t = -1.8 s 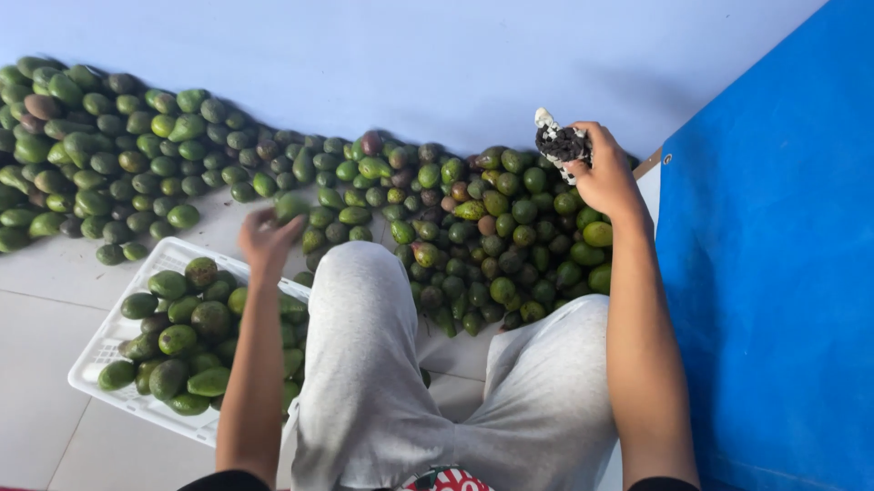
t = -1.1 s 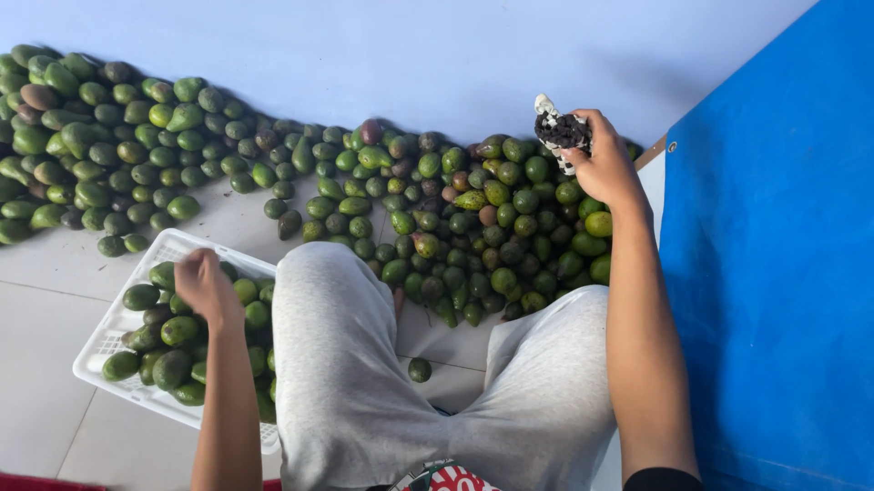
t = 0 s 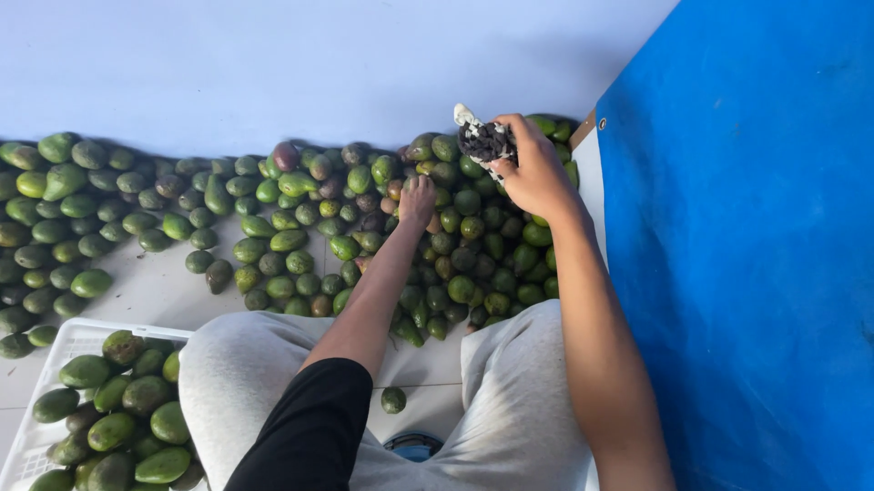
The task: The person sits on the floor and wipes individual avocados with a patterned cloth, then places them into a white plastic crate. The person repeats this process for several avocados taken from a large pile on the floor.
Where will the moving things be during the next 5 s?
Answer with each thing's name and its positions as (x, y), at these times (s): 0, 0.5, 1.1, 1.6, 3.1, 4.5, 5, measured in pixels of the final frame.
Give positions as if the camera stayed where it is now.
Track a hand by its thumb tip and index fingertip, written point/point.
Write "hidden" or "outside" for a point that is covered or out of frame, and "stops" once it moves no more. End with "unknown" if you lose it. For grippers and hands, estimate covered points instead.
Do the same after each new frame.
black-and-white checkered cloth: (485, 140) (477, 141) (460, 109) (481, 92) (470, 94) (475, 88) (483, 80)
glossy yellow-green avocado: hidden hidden (381, 58) (387, 75) (414, 113) (420, 114) (435, 135)
left hand: (431, 193)/(427, 180) (422, 191)/(417, 180) (371, 95)/(364, 55) (374, 85)/(397, 73) (421, 136)/(406, 95) (426, 131)/(409, 96) (428, 151)/(434, 110)
right hand: (494, 161)/(494, 122) (486, 159)/(483, 124) (462, 131)/(467, 95) (482, 102)/(489, 73) (467, 108)/(476, 78) (469, 103)/(485, 72) (474, 100)/(475, 72)

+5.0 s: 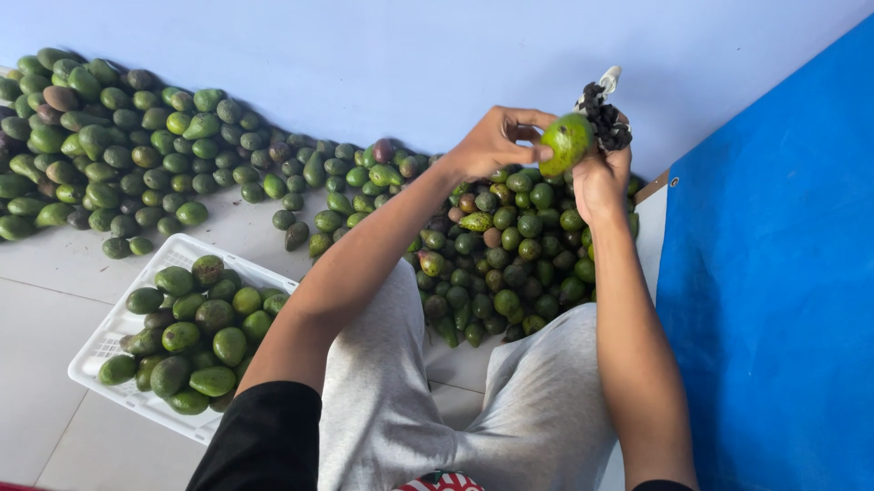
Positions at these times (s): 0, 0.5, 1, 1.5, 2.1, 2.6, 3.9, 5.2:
black-and-white checkered cloth: (604, 116) (596, 122) (594, 118) (579, 128) (577, 134) (534, 141) (604, 128) (584, 124)
glossy yellow-green avocado: (564, 143) (547, 118) (553, 109) (546, 99) (542, 129) hidden (564, 126) (546, 110)
left hand: (558, 153)/(566, 126) (544, 130)/(544, 100) (559, 130)/(538, 102) (552, 115)/(536, 96) (536, 146)/(535, 114) (528, 159)/(519, 126) (543, 120)/(548, 114) (551, 134)/(543, 101)
right hand: (590, 131)/(600, 107) (594, 132)/(614, 102) (583, 132)/(607, 110) (570, 140)/(585, 126) (569, 142)/(579, 142) (556, 163)/(547, 127) (598, 139)/(607, 124) (572, 139)/(593, 116)

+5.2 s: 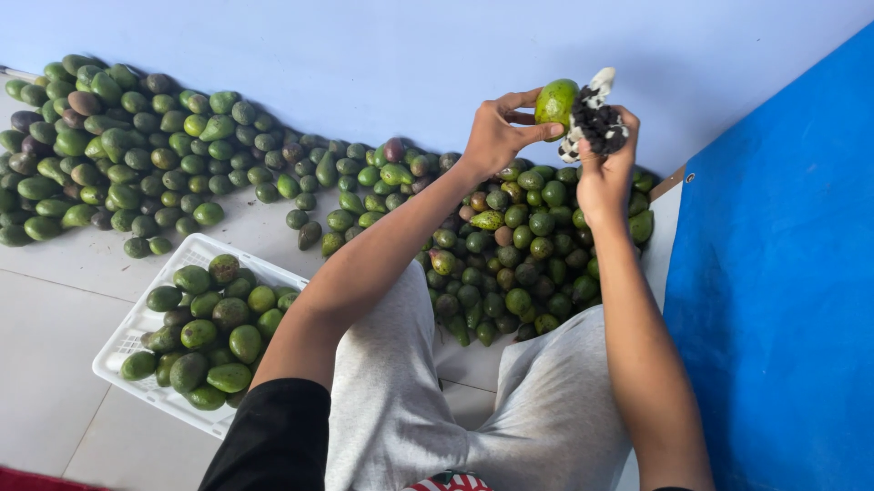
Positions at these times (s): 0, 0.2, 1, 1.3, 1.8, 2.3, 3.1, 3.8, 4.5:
black-and-white checkered cloth: (595, 120) (612, 114) (613, 115) (593, 117) (603, 127) (582, 142) (552, 165) (560, 170) (558, 172)
glossy yellow-green avocado: (556, 106) (566, 109) (569, 108) (557, 101) (563, 96) (549, 148) (497, 96) (258, 316) (206, 344)
left hand: (561, 131)/(553, 97) (566, 136)/(561, 101) (570, 132)/(552, 94) (564, 124)/(546, 94) (562, 112)/(551, 99) (552, 166)/(549, 131) (493, 102)/(496, 89) (240, 321)/(256, 306) (261, 194)/(270, 191)
right hand: (583, 135)/(605, 111) (601, 128)/(627, 107) (600, 129)/(627, 109) (581, 130)/(609, 110) (597, 131)/(607, 124) (583, 150)/(583, 139) (565, 183)/(559, 153) (567, 185)/(567, 155) (565, 188)/(568, 157)

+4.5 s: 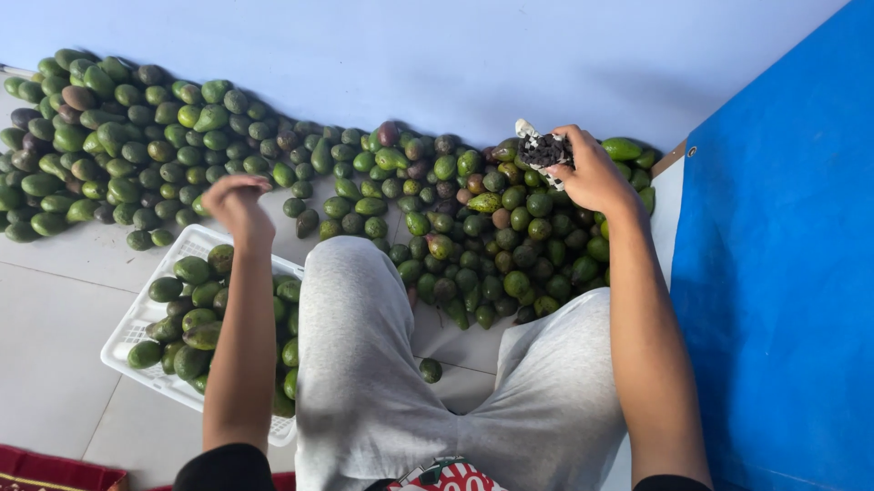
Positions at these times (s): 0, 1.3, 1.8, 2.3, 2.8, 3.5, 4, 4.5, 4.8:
black-and-white checkered cloth: (544, 150) (567, 145) (591, 109) (592, 101) (594, 88) (585, 88) stops
rough dark green avocado: hidden hidden (529, 112) (544, 101) (545, 101) (539, 92) (547, 94) (543, 84) (542, 83)
left hand: (247, 184)/(256, 180) (527, 215)/(536, 194) (539, 117)/(524, 95) (542, 108)/(548, 86) (541, 109)/(549, 84) (541, 108)/(526, 83) (557, 116)/(531, 93) (554, 103)/(525, 82) (554, 102)/(527, 83)
right hand: (552, 166)/(553, 134) (572, 163)/(575, 127) (591, 132)/(606, 96) (592, 110)/(594, 89) (585, 102)/(586, 79) (579, 102)/(592, 76) (593, 99)/(608, 74) (583, 102)/(602, 78) (582, 98)/(605, 73)

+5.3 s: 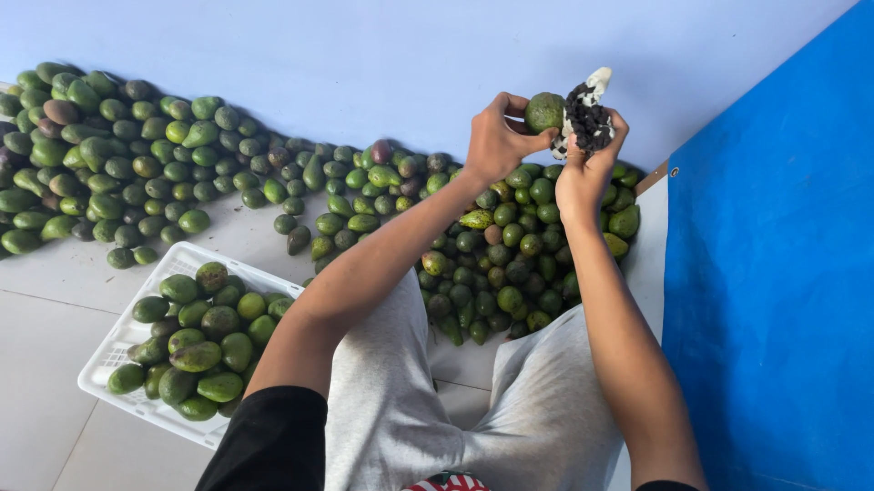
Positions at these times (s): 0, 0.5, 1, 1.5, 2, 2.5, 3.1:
black-and-white checkered cloth: (586, 116) (584, 116) (581, 121) (576, 126) (544, 138) (542, 140) (601, 122)
rough dark green avocado: (545, 115) (543, 133) (543, 106) (540, 132) (518, 137) (537, 130) (561, 122)
left hand: (557, 134)/(529, 111) (537, 145)/(547, 116) (541, 121)/(537, 100) (541, 150)/(535, 118) (529, 156)/(523, 122) (537, 161)/(524, 128) (540, 120)/(542, 114)
right hand: (582, 131)/(600, 110) (577, 128)/(577, 108) (575, 132)/(578, 119) (579, 141)/(580, 128) (556, 154)/(554, 125) (553, 162)/(552, 129) (595, 130)/(605, 112)

